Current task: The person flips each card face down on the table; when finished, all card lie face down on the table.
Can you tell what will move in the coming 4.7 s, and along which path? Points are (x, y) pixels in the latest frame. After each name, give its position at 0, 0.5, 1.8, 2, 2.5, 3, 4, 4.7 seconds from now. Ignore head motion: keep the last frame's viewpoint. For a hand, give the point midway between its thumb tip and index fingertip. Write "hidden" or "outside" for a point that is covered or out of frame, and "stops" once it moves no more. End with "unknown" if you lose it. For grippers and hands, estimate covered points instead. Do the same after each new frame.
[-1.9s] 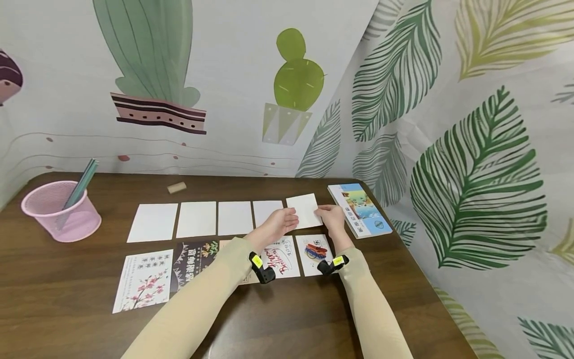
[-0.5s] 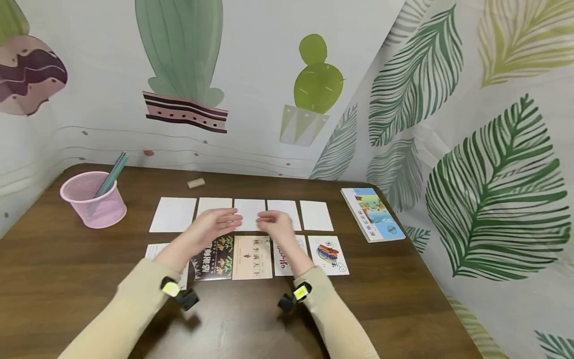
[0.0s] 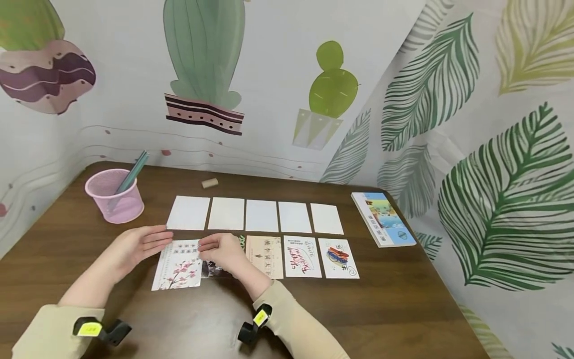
pink blossom card: (178, 264) (177, 264) (176, 261) (176, 261) (173, 260) (171, 247) (173, 248) (174, 251)
left hand: (163, 227) (147, 242) (160, 243) stops
right hand: (199, 251) (194, 256) (193, 254) (188, 252) (164, 257) (161, 240) (188, 237) (193, 246)

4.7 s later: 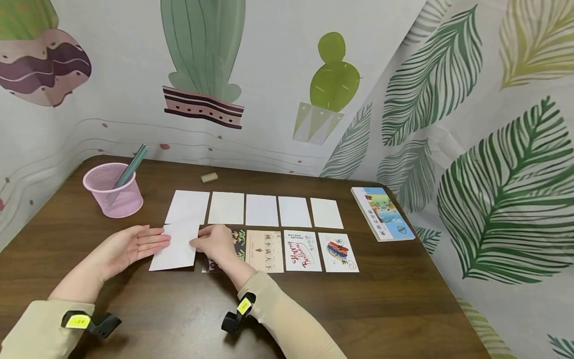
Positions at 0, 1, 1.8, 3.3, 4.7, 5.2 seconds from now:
dark floral card: (228, 249) (223, 250) (224, 249) (225, 249) (218, 227) (221, 244)
left hand: (155, 229) (174, 225) (196, 231) (204, 235) (207, 211) (209, 222)
right hand: (194, 241) (216, 234) (238, 238) (229, 236) (222, 215) (234, 232)

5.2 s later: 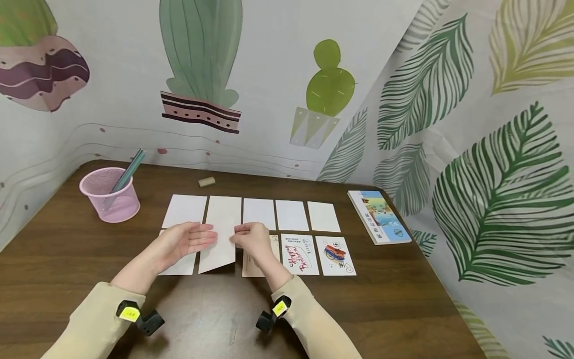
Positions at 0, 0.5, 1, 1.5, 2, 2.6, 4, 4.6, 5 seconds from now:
beige card with Chinese lettering: (261, 255) (261, 255) (261, 255) (261, 255) (261, 255) (261, 254) (263, 253) (264, 252) (263, 240)
left hand: (206, 226) (210, 234) (211, 237) (226, 231) (238, 234) (237, 235) (244, 236) (246, 232) (249, 219)
right hand: (231, 235) (236, 244) (239, 243) (262, 235) (276, 241) (277, 243) (262, 238) (258, 236) (257, 223)

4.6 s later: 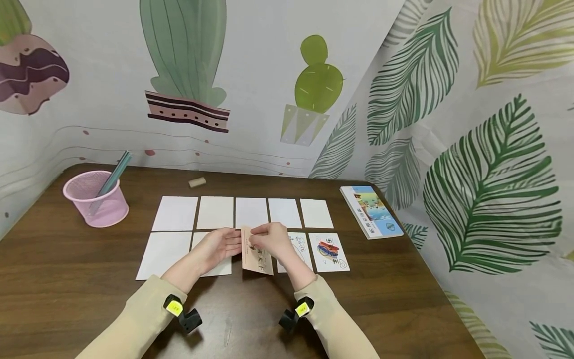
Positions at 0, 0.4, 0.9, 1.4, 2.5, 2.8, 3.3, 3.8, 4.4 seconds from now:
beige card with Chinese lettering: (257, 251) (255, 240) (254, 235) (254, 241) (255, 251) stops
left hand: (238, 233) (240, 219) (242, 215) (239, 219) (242, 237) (242, 237) (242, 238) (258, 235) (270, 237)
right hand: (250, 236) (249, 223) (253, 219) (267, 226) (269, 242) (270, 242) (273, 241) (291, 236) (305, 241)

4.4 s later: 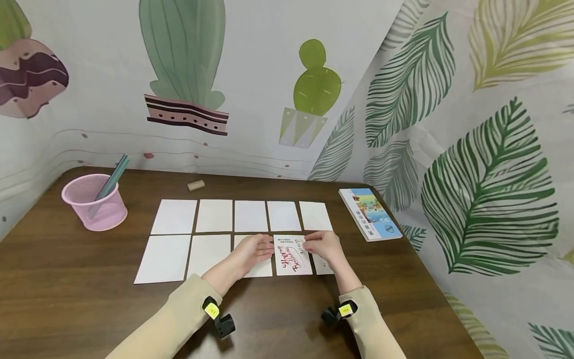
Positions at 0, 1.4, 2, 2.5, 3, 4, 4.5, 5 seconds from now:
white card with red script: (291, 254) (293, 253) (295, 253) (295, 253) (296, 252) (294, 240) (293, 242) (293, 251)
left hand: (269, 240) (269, 240) (277, 241) (277, 242) (279, 242) (283, 223) (285, 227) (282, 238)
right hand: (304, 243) (305, 245) (305, 245) (305, 244) (291, 240) (292, 224) (304, 232) (305, 243)

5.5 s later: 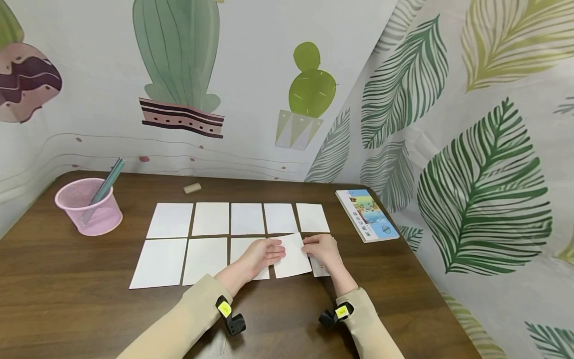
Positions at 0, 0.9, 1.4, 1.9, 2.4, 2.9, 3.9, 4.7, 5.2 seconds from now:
card with red and blue illustration: (325, 257) (325, 256) (325, 257) (325, 255) (326, 255) (330, 253) (328, 253) (330, 247) (326, 239)
left hand: (279, 244) (298, 240) (304, 240) (305, 240) (302, 240) (309, 241) (312, 242) (318, 230) (316, 225)
right hand: (303, 246) (333, 242) (338, 245) (338, 246) (338, 246) (338, 246) (325, 240) (325, 231) (329, 226)

